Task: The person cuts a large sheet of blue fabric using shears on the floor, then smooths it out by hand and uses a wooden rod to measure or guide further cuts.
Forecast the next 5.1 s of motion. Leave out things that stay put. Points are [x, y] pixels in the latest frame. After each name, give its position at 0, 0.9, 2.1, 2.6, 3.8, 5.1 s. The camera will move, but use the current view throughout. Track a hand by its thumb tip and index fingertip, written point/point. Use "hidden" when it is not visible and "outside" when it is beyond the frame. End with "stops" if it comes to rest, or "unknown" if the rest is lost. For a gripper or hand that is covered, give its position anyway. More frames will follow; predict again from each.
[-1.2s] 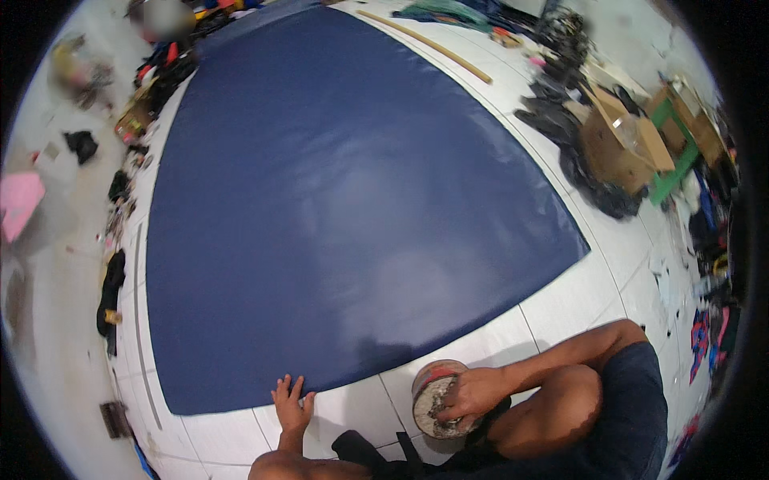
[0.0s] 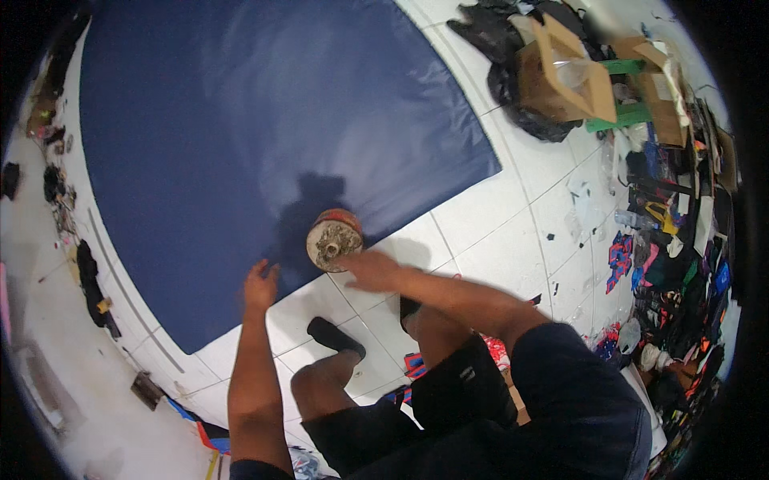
left hand: [278, 276]/[268, 267] [252, 302]/[249, 307] unknown
right hand: [340, 286]/[334, 263] [608, 240]/[606, 249] outside unknown

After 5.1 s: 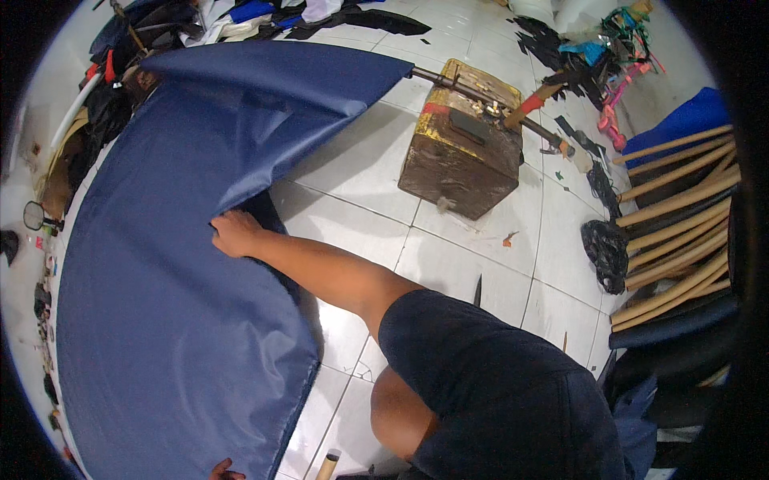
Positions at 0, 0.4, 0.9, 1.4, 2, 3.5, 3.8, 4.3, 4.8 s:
large blue fabric sheet: [180, 264] [188, 302] [207, 363] [200, 392] outside stops
long tan rod: [327, 468] [327, 468] [327, 468] [327, 468] [327, 468] [231, 466] [237, 453] [186, 406] [187, 238]
left hand: [242, 478]/[232, 460] outside [277, 475]/[255, 470] [259, 478]/outside [260, 457]/[238, 468] outside outside outside outside
right hand: [215, 236]/[218, 226] [314, 167]/[324, 163] [334, 264]/[346, 252] [372, 226]/[381, 226] [271, 449]/[248, 432] [256, 444]/[233, 441] [265, 425]/[243, 425] [223, 397]/[211, 383] [280, 296]/[290, 278]

